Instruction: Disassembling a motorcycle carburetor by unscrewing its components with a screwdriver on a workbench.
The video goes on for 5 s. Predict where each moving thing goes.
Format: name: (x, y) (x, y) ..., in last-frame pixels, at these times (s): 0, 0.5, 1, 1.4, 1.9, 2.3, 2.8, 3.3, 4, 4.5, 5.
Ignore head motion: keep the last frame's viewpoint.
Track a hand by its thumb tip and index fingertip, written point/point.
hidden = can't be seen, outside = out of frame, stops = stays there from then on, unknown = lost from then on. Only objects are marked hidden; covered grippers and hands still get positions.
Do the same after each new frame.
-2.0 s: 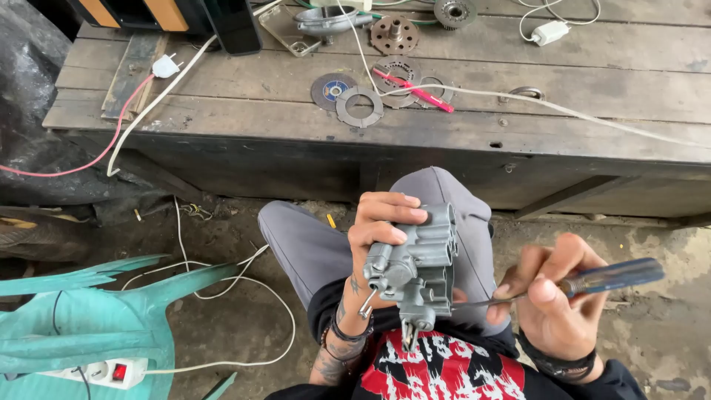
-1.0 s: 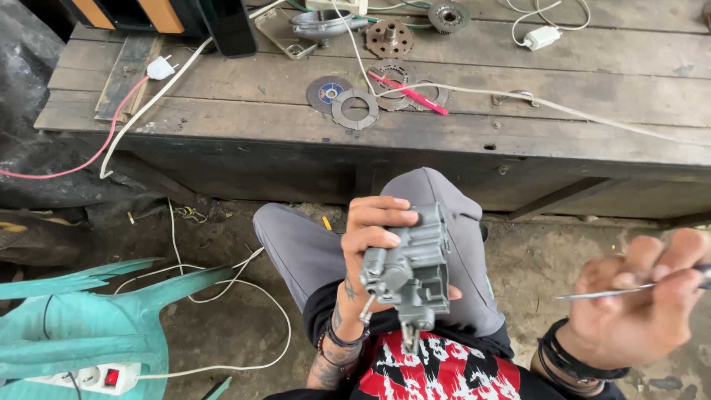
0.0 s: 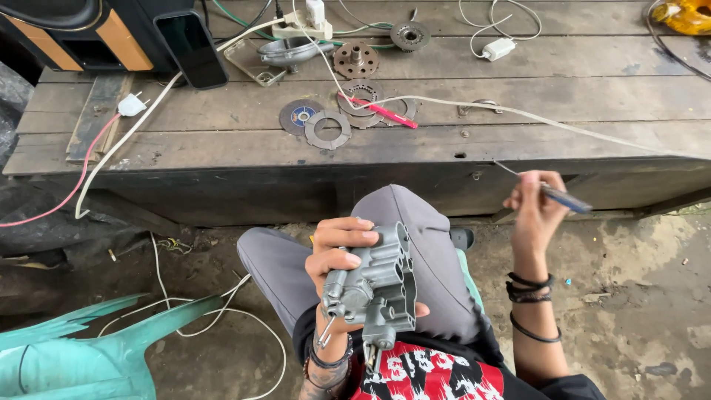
blue-handled screwdriver: (544, 190) (472, 182) (466, 180) (466, 182) (470, 180) (469, 181) (470, 182) (481, 183) (473, 182) (471, 184) (504, 189)
right hand: (531, 172)/(523, 181) (475, 186)/(475, 183) (468, 182)/(464, 183) (467, 186)/(464, 188) (471, 183)/(470, 182) (471, 184)/(470, 187) (471, 185)/(470, 188) (485, 188)/(478, 186) (474, 183)/(472, 186) (472, 185)/(468, 188) (508, 191)/(500, 174)

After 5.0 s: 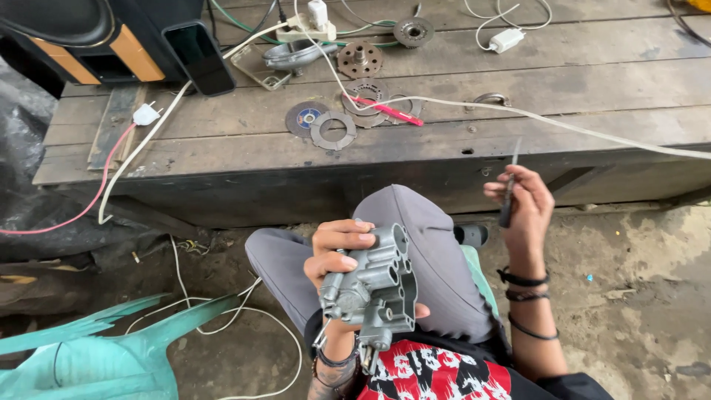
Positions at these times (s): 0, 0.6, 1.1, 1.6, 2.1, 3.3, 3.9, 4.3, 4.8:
gray metal carburetor body: (373, 286) (381, 287) (390, 289) (387, 291) (388, 294) (401, 293) stops
blue-handled screwdriver: (510, 186) (573, 280) (493, 277) (562, 291) (507, 267) (523, 273) (566, 272) (540, 262) (489, 275)
left hand: (426, 316)/(349, 265) (431, 321)/(358, 267) (426, 320)/(371, 273) (434, 326)/(365, 269) (395, 316)/(375, 287) (443, 327)/(382, 278) (440, 330)/(381, 279) stops
right hand: (514, 187)/(506, 171) (549, 279)/(518, 280) (459, 277)/(431, 286) (534, 289)/(504, 289) (463, 265)/(440, 263) (485, 272)/(454, 273) (538, 265)/(503, 267) (510, 257)/(480, 260) (450, 273)/(451, 268)

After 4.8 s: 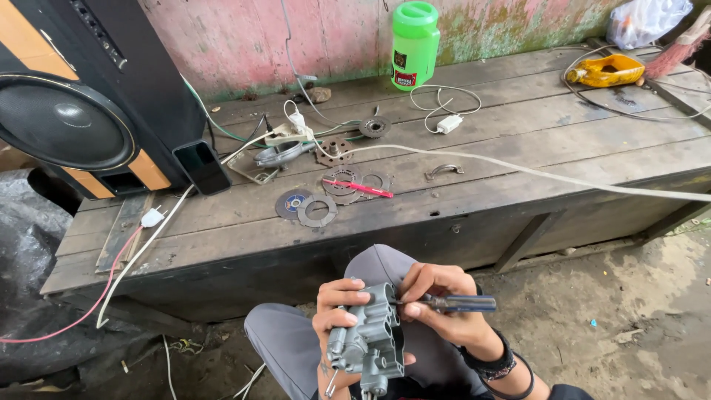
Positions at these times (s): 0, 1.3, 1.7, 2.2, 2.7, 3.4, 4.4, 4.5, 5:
blue-handled screwdriver: (438, 303) (451, 282) (436, 284) (441, 281) (450, 271) (462, 276) (461, 285) (457, 284) (464, 295)
right hand: (406, 306)/(409, 304) (451, 291)/(420, 294) (428, 287)/(404, 300) (436, 282)/(410, 297) (448, 266)/(432, 286) (460, 271)/(444, 291) (452, 282)/(428, 297) (451, 280)/(431, 297) (453, 293)/(430, 305)

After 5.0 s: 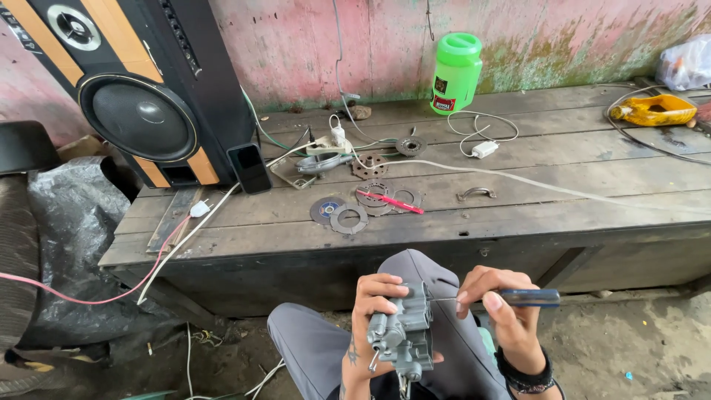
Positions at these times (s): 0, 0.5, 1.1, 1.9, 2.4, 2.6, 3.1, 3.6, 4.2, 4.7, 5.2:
blue-handled screwdriver: (494, 298) (493, 294) (473, 293) (511, 281) (541, 307) (528, 315) (540, 329) (540, 318) (485, 306) (557, 326) (494, 342)
left hand: (440, 363)/(392, 311) (441, 365)/(391, 311) (436, 361)/(390, 311) (439, 367)/(395, 314) (440, 365)/(396, 311) (438, 361)/(396, 312) (438, 361)/(394, 311) (439, 363)/(391, 313) (434, 358)/(393, 314) (439, 363)/(392, 315) (401, 328)/(397, 321)
right hand: (485, 293)/(460, 305) (489, 288)/(465, 303) (456, 291)/(436, 294) (510, 277)/(491, 293) (561, 313)/(526, 319) (530, 314)/(500, 320) (540, 334)/(509, 328) (542, 321)/(509, 322) (474, 308)/(455, 312) (570, 330)/(540, 332) (480, 349)/(459, 343)

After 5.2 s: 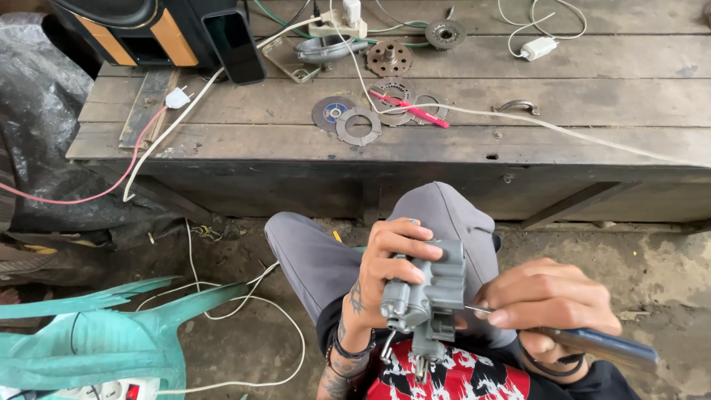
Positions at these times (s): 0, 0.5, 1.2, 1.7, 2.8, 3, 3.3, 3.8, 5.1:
blue-handled screwdriver: (550, 331) (625, 351) (543, 309) (594, 301) (559, 295) (562, 291) (610, 299) (597, 316) (523, 316)
left hand: (422, 287)/(418, 278) (463, 334)/(416, 274) (426, 308)/(417, 279) (464, 331)/(425, 280) (452, 305)/(427, 279) (458, 309)/(431, 278) (459, 333)/(415, 275) (459, 328)/(417, 278) (425, 292)/(421, 280)
right hand: (533, 342)/(496, 317) (688, 387)/(610, 350) (524, 324)/(508, 299) (591, 282)/(560, 299) (547, 297)/(498, 311) (553, 292)/(502, 311) (668, 291)/(576, 317) (655, 326)/(556, 324) (517, 329)/(469, 323)

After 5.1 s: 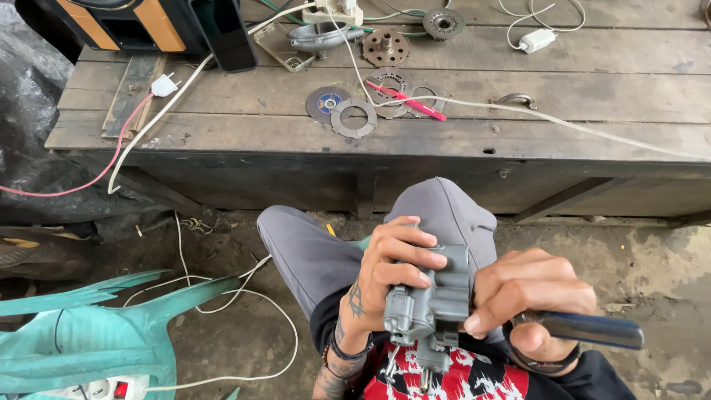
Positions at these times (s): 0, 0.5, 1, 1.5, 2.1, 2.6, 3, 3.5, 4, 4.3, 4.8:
blue-handled screwdriver: (533, 321) (599, 324) (536, 332) (604, 342) (573, 336) (608, 338) (541, 343) (558, 337) (616, 357) (599, 358) (551, 340)
left hand: (428, 294)/(423, 281) (458, 320)/(422, 278) (427, 286)/(423, 281) (465, 333)/(424, 278) (462, 331)/(418, 282) (465, 330)/(427, 281) (462, 330)/(423, 282) (466, 333)/(426, 280) (467, 336)/(424, 282) (467, 336)/(424, 282) (455, 316)/(427, 283)
right hand: (529, 338)/(474, 326) (633, 331)/(555, 333) (507, 343)/(476, 336) (567, 341)/(584, 333) (554, 357)/(537, 330) (564, 377)/(581, 339) (493, 348)/(502, 338) (562, 366)/(545, 348) (607, 370)/(623, 371) (609, 387)/(598, 371) (520, 341)/(506, 333)

